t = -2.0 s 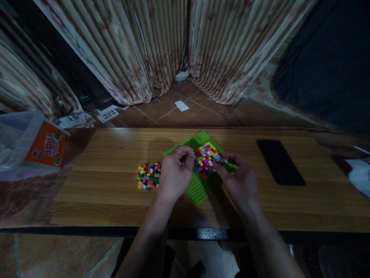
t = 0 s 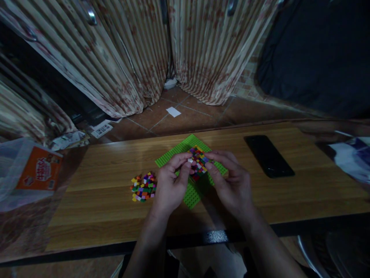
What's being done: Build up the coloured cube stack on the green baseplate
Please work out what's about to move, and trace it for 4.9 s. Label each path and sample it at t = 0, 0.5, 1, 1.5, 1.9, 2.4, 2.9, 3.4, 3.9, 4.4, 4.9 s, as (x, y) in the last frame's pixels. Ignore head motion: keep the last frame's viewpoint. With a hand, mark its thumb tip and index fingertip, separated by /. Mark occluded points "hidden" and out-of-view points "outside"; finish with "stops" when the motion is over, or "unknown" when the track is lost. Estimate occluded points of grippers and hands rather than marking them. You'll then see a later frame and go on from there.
small white brick: (190, 161) (201, 164) (216, 162) (210, 166) (209, 164) (212, 163) (212, 160) hidden hidden hidden hidden
left hand: (193, 163)/(194, 157) (200, 168)/(204, 156) (180, 159)/(180, 154) (183, 160)/(183, 155) (183, 160)/(184, 155) (182, 163)/(181, 155) (186, 165)/(184, 156) (164, 158)/(166, 152) (126, 152)/(127, 150) (109, 158)/(107, 156) (113, 157)/(111, 157)
right hand: (208, 165)/(203, 157) (204, 167)/(199, 164) (217, 164)/(217, 163) (210, 168)/(210, 167) (209, 165)/(211, 165) (207, 165)/(209, 161) (209, 164)/(211, 159) (221, 156)/(220, 157) (186, 180)/(182, 178) (159, 200)/(154, 201) (156, 196)/(154, 198)

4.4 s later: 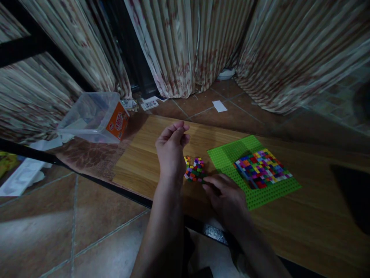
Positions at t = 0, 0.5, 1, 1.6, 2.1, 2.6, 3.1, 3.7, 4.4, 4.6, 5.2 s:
small pale pink brick: hidden (202, 179) (273, 174) (281, 175) (279, 171) (278, 172) hidden hidden hidden hidden hidden
small green brick: hidden hidden hidden hidden hidden hidden hidden hidden (205, 174) (217, 172) (279, 184)
left hand: (185, 128)/(183, 125) (191, 128)/(186, 127) (212, 134)/(207, 132) (241, 158)/(239, 151) (245, 162)/(242, 156) (247, 162)/(244, 157) (246, 163)/(243, 158) (214, 136)/(214, 134) (210, 137)/(211, 136) (213, 139)/(215, 138) (232, 155)/(234, 152)
right hand: (206, 184)/(201, 183) (206, 180)/(201, 181) (277, 178)/(274, 174) (285, 178)/(280, 175) (280, 172)/(279, 170) (277, 171)/(277, 166) (304, 171)/(294, 169) (228, 188)/(221, 185) (210, 176)/(205, 175) (219, 178)/(215, 175) (279, 188)/(278, 184)

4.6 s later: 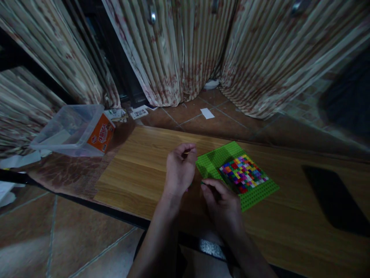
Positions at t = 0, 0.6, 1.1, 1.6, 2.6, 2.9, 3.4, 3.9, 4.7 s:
small green brick: (202, 181) (257, 190) (261, 183) (261, 181) hidden hidden hidden hidden hidden
left hand: (196, 149)/(198, 147) (215, 163)/(217, 160) (227, 168)/(226, 162) (226, 168)/(226, 161) (227, 169)/(227, 162) (227, 169)/(227, 162) (227, 168)/(227, 163) (192, 147)/(192, 143) (184, 147)/(186, 143)
right hand: (204, 187)/(200, 184) (258, 194)/(257, 190) (263, 187)/(261, 184) (260, 182)/(262, 182) (261, 177)/(260, 170) (259, 175)/(257, 171) (256, 179)/(259, 171) (237, 191)/(234, 186) (190, 186)/(184, 184)

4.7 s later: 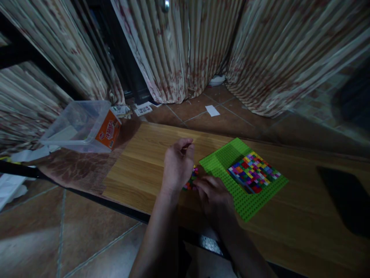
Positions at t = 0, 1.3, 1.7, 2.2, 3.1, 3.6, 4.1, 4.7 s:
small dark brick: hidden (260, 175) (287, 174) (281, 176) (268, 176) (266, 176) hidden hidden
left hand: (194, 145)/(195, 141) (209, 152)/(210, 149) (214, 155)/(217, 154) (223, 163)/(225, 161) (224, 168)/(226, 165) (223, 170)/(225, 167) (226, 170)/(230, 157) (228, 172)/(235, 161)
right hand: (199, 185)/(192, 183) (264, 181)/(258, 176) (290, 179)/(283, 173) (284, 180)/(279, 176) (269, 179)/(269, 176) (266, 179)/(268, 176) (267, 177)/(275, 170) (265, 176)/(272, 168)

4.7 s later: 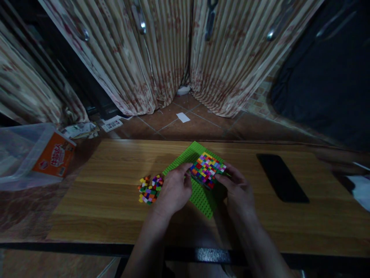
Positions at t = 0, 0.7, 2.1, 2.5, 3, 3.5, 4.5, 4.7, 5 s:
small magenta brick: hidden hidden (185, 182) (226, 172) (219, 172) (221, 175) hidden hidden hidden
left hand: (188, 177)/(194, 165) (161, 160)/(165, 153) (169, 163)/(174, 159) (185, 168)/(190, 163) (188, 171)/(192, 166) (190, 172)/(193, 167) (191, 172)/(195, 167) (191, 172)/(195, 168) (192, 174)/(198, 173)
right hand: (215, 174)/(223, 165) (201, 187)/(198, 183) (187, 184)/(184, 183) (225, 175)/(225, 172) (221, 178)/(217, 174) (218, 175)/(222, 169) (218, 174)/(222, 166) (218, 174)/(222, 166) (223, 173)/(229, 163)

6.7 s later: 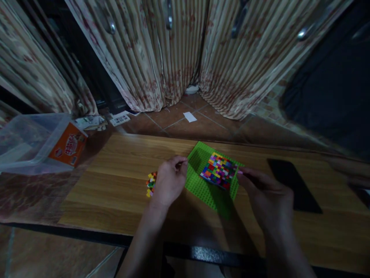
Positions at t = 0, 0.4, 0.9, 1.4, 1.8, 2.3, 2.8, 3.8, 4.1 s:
green baseplate with coloured cube stack: (213, 177) (213, 177) (213, 177) (213, 177) (213, 176) (213, 177) (212, 176) (205, 179) (205, 179)
small pink-violet brick: (240, 172) (233, 176) (230, 175) (234, 175) (232, 174) hidden hidden hidden hidden
left hand: (187, 163)/(191, 165) (198, 170)/(203, 171) (198, 171)/(204, 173) (199, 172)/(204, 172) (203, 173)/(206, 163) (205, 175)/(209, 167) (205, 172)/(209, 168) (174, 153)/(179, 160) (156, 149)/(161, 154)
right hand: (236, 173)/(238, 170) (233, 176)/(233, 174) (229, 176)/(230, 175) (234, 175)/(234, 173) (230, 172)/(234, 169) (230, 172)/(235, 169) (229, 169)/(232, 163) (217, 178)/(216, 173) (172, 192)/(164, 190)

